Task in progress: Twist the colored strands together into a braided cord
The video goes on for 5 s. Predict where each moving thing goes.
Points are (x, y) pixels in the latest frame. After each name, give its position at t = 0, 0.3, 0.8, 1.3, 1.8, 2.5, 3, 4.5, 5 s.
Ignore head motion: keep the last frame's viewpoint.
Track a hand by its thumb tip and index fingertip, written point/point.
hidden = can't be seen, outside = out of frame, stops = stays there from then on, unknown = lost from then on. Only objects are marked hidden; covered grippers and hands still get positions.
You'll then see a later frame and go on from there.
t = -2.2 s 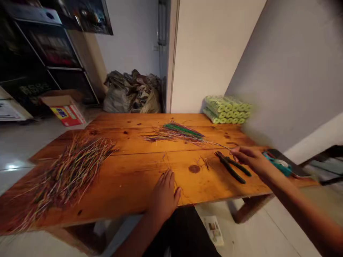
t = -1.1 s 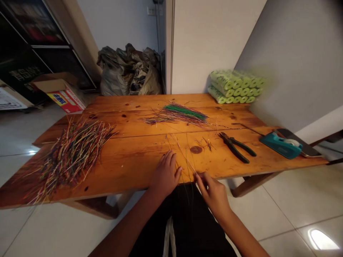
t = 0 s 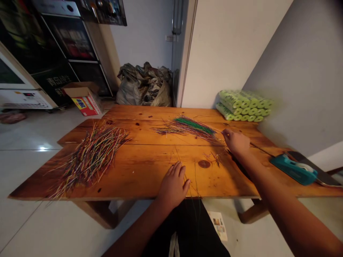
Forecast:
small bunch of thin colored strands: (184, 168) (184, 168) (184, 168) (184, 168) (184, 168) (184, 168) (190, 184) (189, 178) (189, 178)
single pale strand: (210, 127) (215, 121) (218, 120) (205, 157) (194, 168) (185, 169) hidden hidden hidden
left hand: (189, 180)/(186, 167) (189, 180)/(186, 167) (189, 180)/(186, 167) (189, 180)/(186, 167) (188, 180)/(187, 167) (187, 180)/(184, 170) (184, 177)/(188, 166) (176, 176)/(182, 168) (173, 208)/(178, 204)
right hand: (222, 133)/(223, 134) (228, 126)/(227, 129) (231, 127)/(226, 126) (217, 175)/(214, 174) (205, 190)/(201, 186) (204, 194)/(197, 189) (194, 222)/(193, 225) (221, 213)/(215, 230) (252, 187)/(239, 195)

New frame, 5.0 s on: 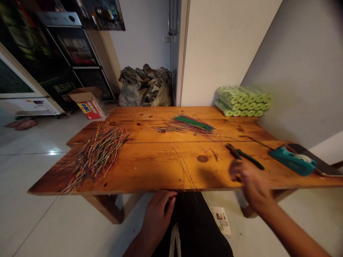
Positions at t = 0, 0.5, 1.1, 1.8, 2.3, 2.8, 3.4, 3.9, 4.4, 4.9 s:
small bunch of thin colored strands: (185, 170) (185, 170) (190, 172) (197, 191) (201, 194) (196, 195) (194, 193) (193, 195) (195, 200) (196, 201)
left hand: (172, 199)/(177, 196) (168, 183)/(174, 179) (187, 163)/(188, 163) (192, 185)/(190, 186) (186, 187)/(190, 187) (197, 191)/(202, 193) (196, 193)/(201, 195) (197, 198)/(204, 201) (198, 205)/(206, 208) (201, 207)/(207, 208)
right hand: (241, 175)/(232, 184) (195, 186)/(193, 182) (217, 198)/(217, 199) (201, 188)/(191, 192) (201, 197)/(199, 207) (200, 200)/(193, 213) (190, 161)/(190, 164) (191, 164)/(192, 168) (196, 154)/(190, 155) (194, 160)/(191, 165)

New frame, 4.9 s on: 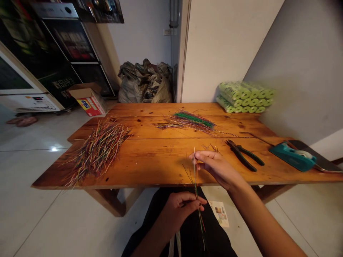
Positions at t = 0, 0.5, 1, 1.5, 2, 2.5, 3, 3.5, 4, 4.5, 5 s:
small bunch of thin colored strands: (197, 194) (195, 194) (193, 192) (195, 191) (193, 191) (193, 192) (194, 183) (194, 182) (194, 181) (195, 181) (195, 178)
left hand: (201, 200)/(207, 202) (199, 195)/(205, 199) (196, 190)/(202, 194) (197, 193)/(203, 195) (195, 190)/(200, 192) (195, 190)/(200, 192) (195, 187)/(200, 192) (197, 185)/(200, 190) (196, 183)/(199, 189) (196, 184)/(199, 187) (197, 180)/(200, 188)
right hand: (195, 155)/(191, 160) (196, 154)/(193, 160) (196, 154)/(193, 158) (196, 154)/(196, 156) (196, 155)/(192, 156) (188, 158)/(188, 160) (193, 152)/(193, 159) (195, 156)/(197, 158) (191, 160)/(193, 164) (199, 157)/(194, 164) (196, 162)/(191, 168)

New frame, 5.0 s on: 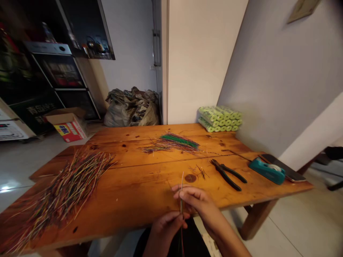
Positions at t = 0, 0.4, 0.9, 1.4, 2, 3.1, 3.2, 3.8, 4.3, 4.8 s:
small bunch of thin colored strands: (181, 213) (179, 220) (174, 216) (172, 211) (165, 207) (179, 224) (181, 227) (183, 233) (182, 248) (182, 240)
left hand: (184, 216)/(189, 224) (181, 221)/(183, 232) (176, 217)/(181, 223) (172, 210)/(174, 214) (164, 209)/(166, 203) (181, 223)/(169, 219) (182, 225)/(169, 223) (183, 248)/(179, 215) (185, 250)/(177, 245) (182, 235)/(183, 229)
right hand: (180, 194)/(176, 201) (181, 211)/(176, 205) (207, 193)/(198, 185) (198, 214)/(196, 197) (211, 219)/(196, 206) (189, 222)/(186, 219) (185, 225)/(182, 221) (182, 230)/(183, 238) (179, 246)/(181, 254) (183, 240)/(182, 249)

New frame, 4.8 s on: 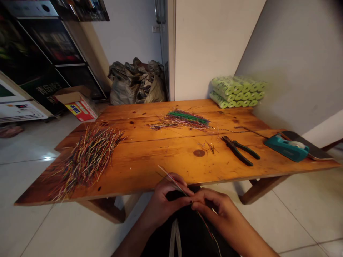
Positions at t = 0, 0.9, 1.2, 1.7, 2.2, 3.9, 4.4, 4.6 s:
small bunch of thin colored strands: (191, 201) (190, 191) (190, 193) (187, 188) (186, 189) (185, 187) (144, 197) (140, 200)
left hand: (191, 197)/(193, 193) (189, 192)/(188, 190) (189, 193)/(188, 191) (189, 189)/(187, 188) (183, 185)/(183, 189) (182, 185)/(181, 188) (146, 196)/(143, 195) (139, 197)/(134, 196)
right hand: (192, 202)/(191, 208) (193, 192)/(189, 195) (193, 192)/(189, 197) (195, 195)/(188, 196) (193, 186)/(186, 192) (192, 184)/(188, 186) unknown

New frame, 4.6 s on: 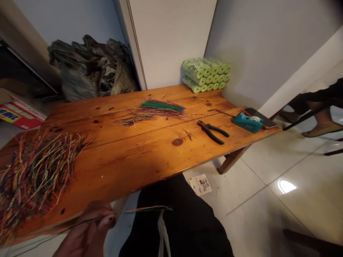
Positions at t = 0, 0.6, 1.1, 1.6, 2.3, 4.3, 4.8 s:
small bunch of thin colored strands: (110, 216) (157, 197) (158, 196) (160, 199) (164, 194) hidden hidden
left hand: (107, 214)/(103, 213) (152, 192)/(154, 196) (154, 194)/(157, 197) (155, 197)/(158, 202) (165, 196)/(169, 193) (71, 179)/(79, 177) (145, 171)/(147, 165)

